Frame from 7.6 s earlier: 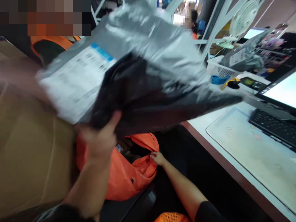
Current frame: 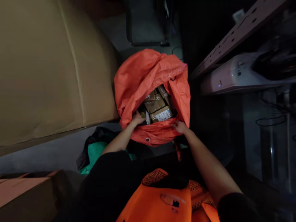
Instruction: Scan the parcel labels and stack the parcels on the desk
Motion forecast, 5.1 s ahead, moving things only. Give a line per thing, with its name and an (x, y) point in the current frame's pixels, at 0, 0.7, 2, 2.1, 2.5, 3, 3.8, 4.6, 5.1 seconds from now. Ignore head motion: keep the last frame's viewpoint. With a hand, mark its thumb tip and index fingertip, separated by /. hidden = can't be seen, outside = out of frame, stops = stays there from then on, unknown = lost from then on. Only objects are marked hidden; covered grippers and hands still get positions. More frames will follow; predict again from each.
orange sack: (153, 96) (190, 196) stops
right hand: (172, 125)/(173, 124) outside unknown

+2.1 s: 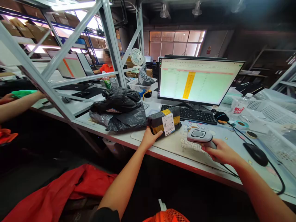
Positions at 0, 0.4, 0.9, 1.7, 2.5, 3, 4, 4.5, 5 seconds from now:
black mailer with yellow tape: (165, 121) (165, 122) (164, 122) (167, 131) (166, 133) (169, 134) (170, 138) (165, 153) (150, 196)
white and pale blue beauty packets: hidden hidden hidden hidden hidden hidden (163, 139) (156, 159) (134, 214)
gray barcode scanner: (201, 137) (225, 133) (227, 135) (230, 139) stops
black and yellow utility knife: (200, 139) (200, 139) (200, 139) (197, 137) (185, 133) (201, 136) (206, 142) (209, 146) (209, 146)
left hand: (162, 132)/(153, 122) (161, 132)/(153, 123) (161, 131)/(152, 123) (151, 139)/(156, 126) (163, 144)/(163, 139) (168, 131)/(166, 129) (165, 158)/(160, 159) (142, 153)/(145, 153) (129, 178)/(133, 179)
right hand: (200, 148)/(201, 148) (221, 137)/(226, 135) (204, 122)/(203, 120) (197, 139)/(195, 132) (186, 134)/(180, 133) (199, 137)/(196, 131) (161, 124)/(166, 128) (156, 137)/(165, 141) (148, 172)/(160, 179)

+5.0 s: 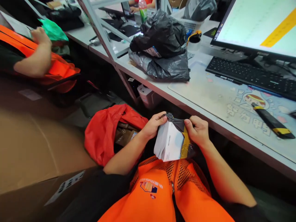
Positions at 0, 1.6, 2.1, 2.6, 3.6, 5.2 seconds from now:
black mailer with yellow tape: (184, 137) (210, 158) hidden hidden hidden hidden
white and pale blue beauty packets: (168, 142) (183, 144) (199, 109) (222, 102) (232, 113) (225, 85)
left hand: (168, 117)/(169, 120) (182, 140)/(181, 132) (183, 107)/(184, 104) (211, 115)/(231, 105) (203, 118)/(225, 115) (206, 88)/(198, 87)
right hand: (187, 119)/(195, 129) (227, 172)/(226, 183) unknown

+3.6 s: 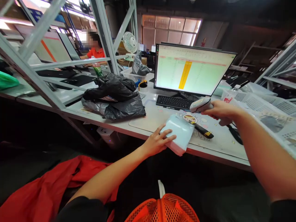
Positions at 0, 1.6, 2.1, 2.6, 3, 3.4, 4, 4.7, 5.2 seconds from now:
black parcel with white label: (117, 84) (117, 84) (117, 84) (117, 84) (118, 88) (122, 74) (170, 125) (167, 128) (165, 127)
white and pale blue beauty packets: (178, 133) (166, 117) hidden hidden hidden hidden hidden hidden hidden
gray barcode scanner: (203, 105) (216, 123) (216, 123) (216, 123) (216, 123) (216, 123) (216, 123) (216, 123) (216, 120)
left hand: (164, 143)/(174, 136) (155, 122)/(152, 120) (156, 116)/(154, 118) (152, 114)/(151, 114) (111, 102)/(101, 86) (118, 82)/(113, 77) (173, 113)/(169, 101) (171, 139)/(175, 130) (194, 147)/(188, 133)
right hand: (201, 113)/(207, 114) (182, 125)/(182, 120) unknown

